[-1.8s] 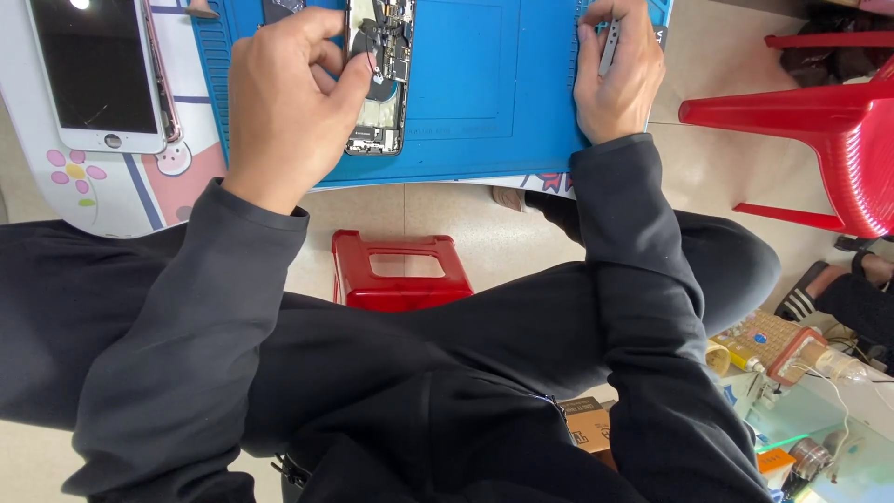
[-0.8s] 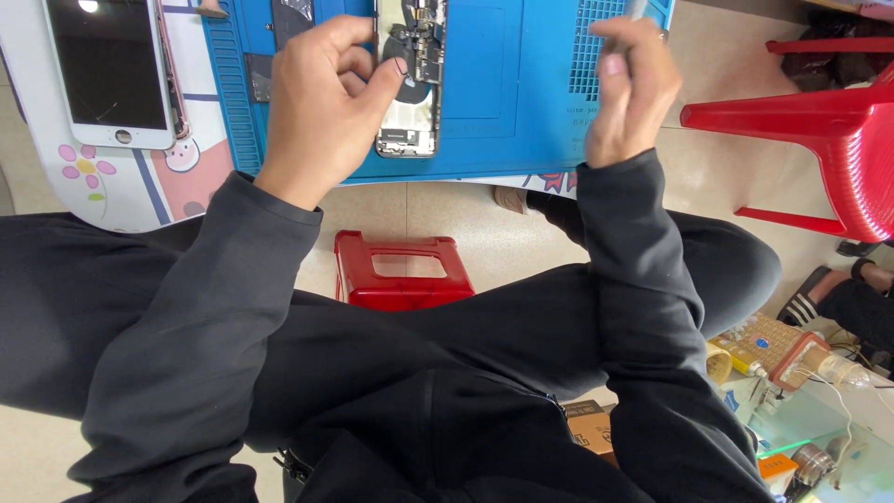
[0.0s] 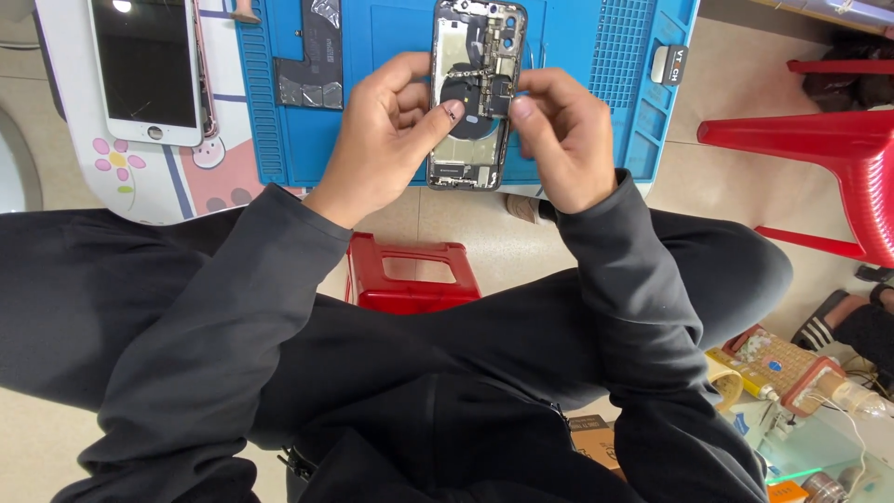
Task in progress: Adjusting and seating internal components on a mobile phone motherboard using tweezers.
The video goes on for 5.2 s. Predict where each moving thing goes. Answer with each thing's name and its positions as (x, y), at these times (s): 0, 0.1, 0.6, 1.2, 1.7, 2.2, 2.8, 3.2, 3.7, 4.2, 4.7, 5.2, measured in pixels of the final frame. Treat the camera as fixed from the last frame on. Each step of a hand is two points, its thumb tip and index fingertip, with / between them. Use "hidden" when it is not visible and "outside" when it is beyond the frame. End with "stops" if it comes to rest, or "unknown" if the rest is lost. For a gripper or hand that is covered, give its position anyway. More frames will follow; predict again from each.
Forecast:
open phone chassis with motherboard: (474, 95) (471, 92) (471, 97) (465, 106) (457, 108) (460, 108) (458, 111) (456, 116) (445, 98) (449, 86) (452, 85) (443, 81)
curved metal tweezers: (538, 57) (538, 57) (538, 57) (538, 57) (538, 57) (538, 57) (538, 57) (538, 57) (538, 57) (538, 57) (529, 78) (468, 107)
round black charging coil: (472, 119) (474, 116) (473, 121) (466, 130) (457, 130) (462, 132) (460, 137) (461, 139) (453, 112) (454, 100) (456, 99) (446, 99)
left hand: (461, 106)/(464, 69) (461, 106)/(459, 68) (462, 107)/(464, 70) (458, 114)/(458, 85) (449, 112)/(449, 86) (453, 116)/(458, 103) (460, 126)/(472, 120) (454, 124)/(443, 72) (410, 77)/(397, 17) (436, 110)/(421, 48) (428, 88)/(408, 90) (435, 86)/(409, 86)
right hand: (522, 104)/(511, 91) (506, 106)/(500, 89) (506, 106)/(497, 94) (494, 99)/(484, 116) (484, 102)/(474, 113) (488, 103)/(473, 106) (484, 104)/(474, 104) (483, 109)/(472, 94) (459, 72)/(441, 56) (537, 55)/(554, 58) (535, 90)/(540, 83) (470, 113)/(477, 108)

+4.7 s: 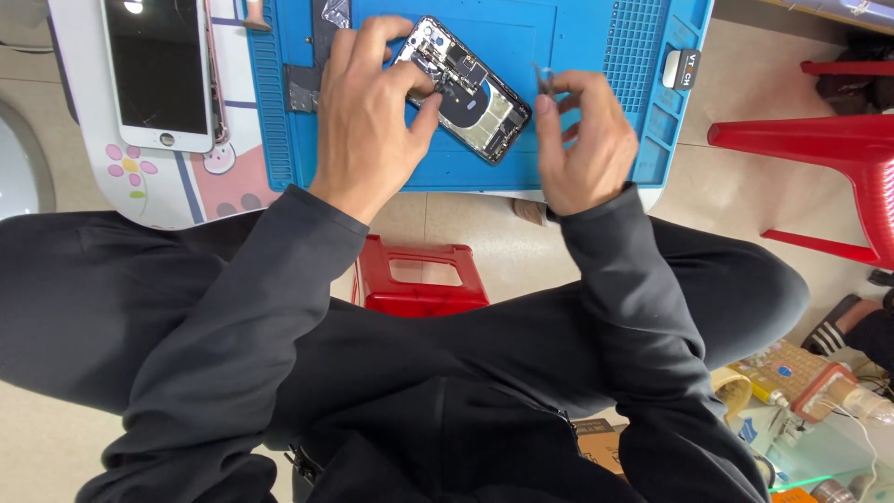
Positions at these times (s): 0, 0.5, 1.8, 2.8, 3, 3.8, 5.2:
curved metal tweezers: (546, 91) (483, 120) (478, 111) (482, 114) stops
left hand: (439, 93)/(418, 95) (446, 91)/(420, 91) (446, 97)/(420, 86) (444, 101)/(425, 60) (444, 100)/(426, 61) (444, 101)/(422, 73) (427, 95)/(418, 82)
right hand: (546, 95)/(552, 88) (480, 118)/(487, 113) (475, 111)/(484, 110) (480, 114)/(490, 112) stops

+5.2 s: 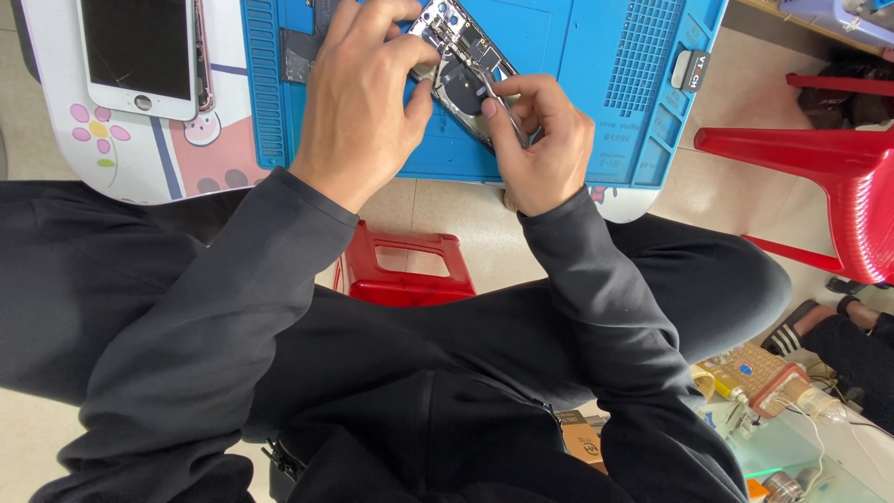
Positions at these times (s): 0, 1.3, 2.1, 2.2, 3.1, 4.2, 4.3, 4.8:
open phone chassis with motherboard: (467, 70) (462, 72) (465, 74) (464, 75) (469, 76) (488, 76) (490, 74) (506, 76)
curved metal tweezers: (497, 99) (489, 88) (492, 87) (492, 88) (492, 95) (557, 73) (610, 44) (579, 92)
left hand: (433, 75)/(424, 59) (448, 82)/(430, 68) (455, 76)/(435, 70) (455, 78)/(434, 72) (419, 36)/(414, 25) (447, 26)/(439, 5) (453, 25)/(444, 0) (479, 34)/(467, 13)
right hand: (493, 102)/(499, 96) (491, 98)/(494, 96) (496, 96)/(499, 91) (495, 97)/(497, 91) (496, 101)/(499, 98) (565, 85)/(560, 68) (614, 60)/(609, 23) (546, 88)/(542, 101)

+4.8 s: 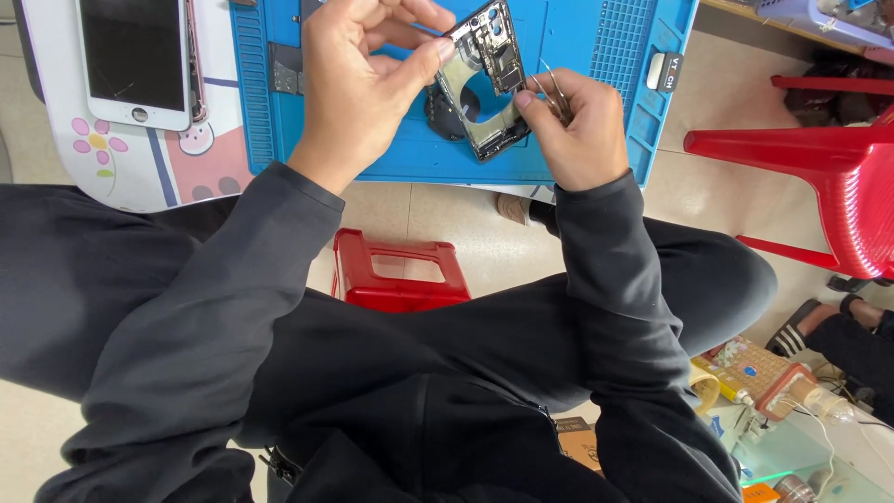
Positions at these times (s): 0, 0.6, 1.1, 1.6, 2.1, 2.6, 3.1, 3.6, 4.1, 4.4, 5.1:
open phone chassis with motherboard: (482, 81) (582, 72) (567, 74) (564, 59) (538, 44) (490, 39) (460, 34) (394, 67) (391, 82) (370, 98) (348, 118)
curved metal tweezers: (555, 95) (656, 89) (648, 84) (648, 78) (628, 55) (577, 45) (548, 46) (491, 82) (493, 71) (474, 86) (449, 108)
round black charging coil: (448, 110) (455, 109) (454, 113) (454, 114) outside outside outside stops
left hand: (451, 42)/(437, 23) (451, 133)/(453, 62) (450, 134)/(450, 79) (473, 153)/(472, 88) outside outside outside/(430, 31) (395, 56)/(411, 55) (394, 68)/(407, 77) (372, 98)/(381, 117) (360, 108)/(367, 115)
right hand: (523, 93)/(521, 105) (623, 86)/(616, 109) (613, 85)/(602, 100) (612, 77)/(601, 91) (588, 54)/(590, 82) (537, 52)/(541, 77) (509, 61)/(508, 87) (449, 96)/(448, 107) (449, 87)/(442, 96) (429, 104)/(423, 112) (414, 127)/(411, 135)

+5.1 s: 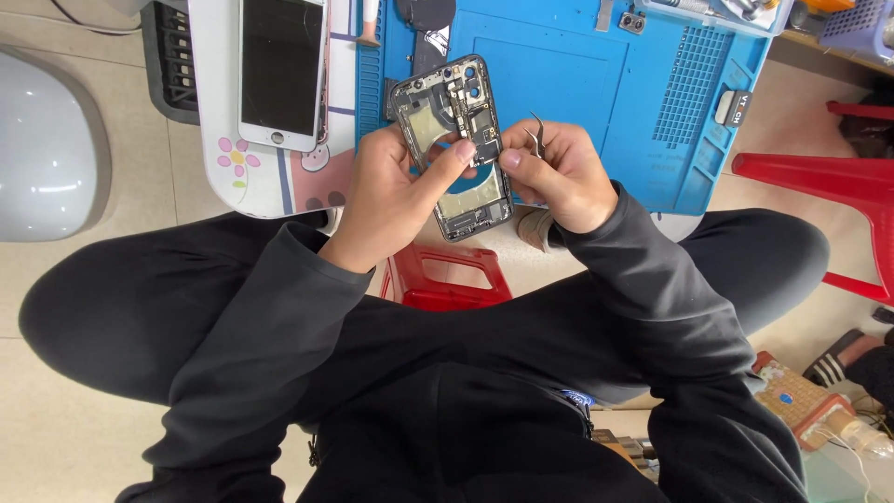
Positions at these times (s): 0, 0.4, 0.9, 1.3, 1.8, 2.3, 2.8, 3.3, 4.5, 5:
open phone chassis with motherboard: (453, 148) (455, 147) (465, 149) (506, 158) (515, 165) (517, 169) (532, 164) (556, 165) (546, 168) (544, 167)
curved metal tweezers: (536, 140) (537, 141) (543, 151) (578, 157) (616, 162) (615, 165) (613, 167) (625, 189) (599, 240) (612, 220)
left hand: (478, 146)/(476, 149) (475, 140)/(477, 157) (483, 145)/(478, 162) (510, 159)/(518, 163) (529, 160)/(531, 164) (537, 166)/(530, 174) (558, 156)/(555, 166) (587, 155)/(581, 174) (570, 154)/(568, 140) (556, 144)/(559, 143)
right hand: (503, 156)/(497, 161) (504, 154)/(496, 162) (509, 158)/(505, 167) (520, 145)/(551, 117) (567, 145)/(569, 149) (564, 147)/(571, 160) (562, 156)/(576, 136) (557, 173)/(600, 133) (550, 183)/(600, 174) (542, 188)/(600, 156)

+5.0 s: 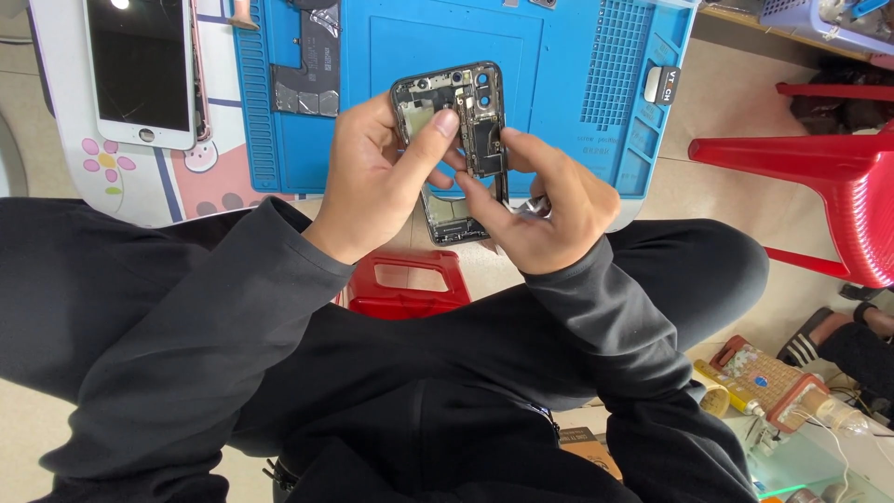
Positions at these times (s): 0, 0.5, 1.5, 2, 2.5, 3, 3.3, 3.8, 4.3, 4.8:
open phone chassis with motherboard: (451, 151) (448, 135) (443, 125) (445, 129) (445, 131) (442, 130) (444, 133) (451, 133) stops
curved metal tweezers: (534, 205) (541, 140) (471, 133) (465, 136) stops
left hand: (453, 122)/(464, 122) (442, 105)/(459, 109) (430, 110)/(441, 90) (434, 114)/(446, 99) (435, 113)/(446, 109) (434, 112)/(449, 99) (438, 117)/(449, 107) (444, 124)/(454, 125) stops
right hand: (459, 175)/(510, 135) (515, 139)/(517, 98) (493, 130)/(478, 129) (488, 132)/(475, 132) (481, 134)/(473, 134) (500, 130)/(470, 138) (499, 129)/(477, 139) (486, 133)/(473, 140) (491, 136)/(471, 141) (505, 134)/(472, 137)

